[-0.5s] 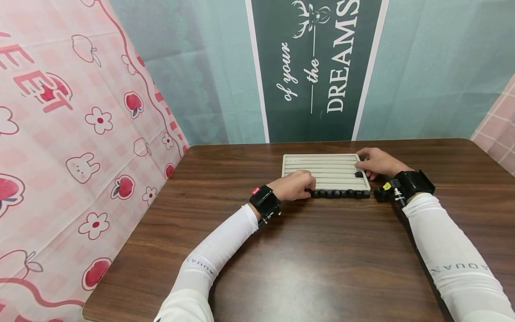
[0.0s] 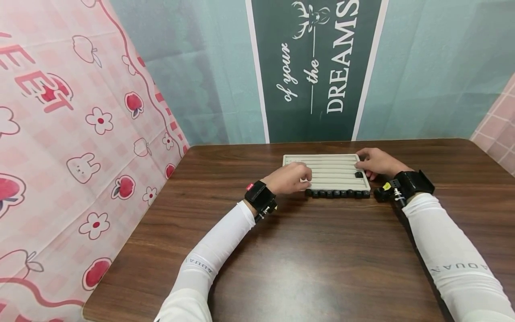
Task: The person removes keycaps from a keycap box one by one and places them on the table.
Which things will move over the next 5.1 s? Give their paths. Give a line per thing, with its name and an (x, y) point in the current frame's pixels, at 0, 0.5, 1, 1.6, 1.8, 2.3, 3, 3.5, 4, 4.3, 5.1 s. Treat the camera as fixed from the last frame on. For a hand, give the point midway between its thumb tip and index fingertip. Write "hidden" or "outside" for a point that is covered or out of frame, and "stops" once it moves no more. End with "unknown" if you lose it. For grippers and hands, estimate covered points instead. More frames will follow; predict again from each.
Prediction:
black keycap: (359, 174) (359, 174) (359, 174) (359, 174) (359, 174) (359, 174) hidden hidden hidden hidden (348, 169)
left hand: (317, 184) (331, 173) (345, 157) (359, 157) (361, 159) (366, 168) (364, 173) (366, 177) (364, 174) (361, 170) (355, 170)

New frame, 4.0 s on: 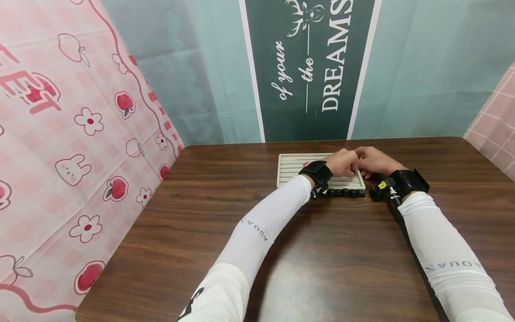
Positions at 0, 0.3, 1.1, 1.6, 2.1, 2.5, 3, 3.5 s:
black keycap: hidden hidden (343, 168) (336, 168) (321, 168) (308, 174) (301, 183) (297, 187)
left hand: (359, 173) (356, 169) (350, 169) (342, 168) (330, 169) (317, 175) (310, 184) (307, 188)

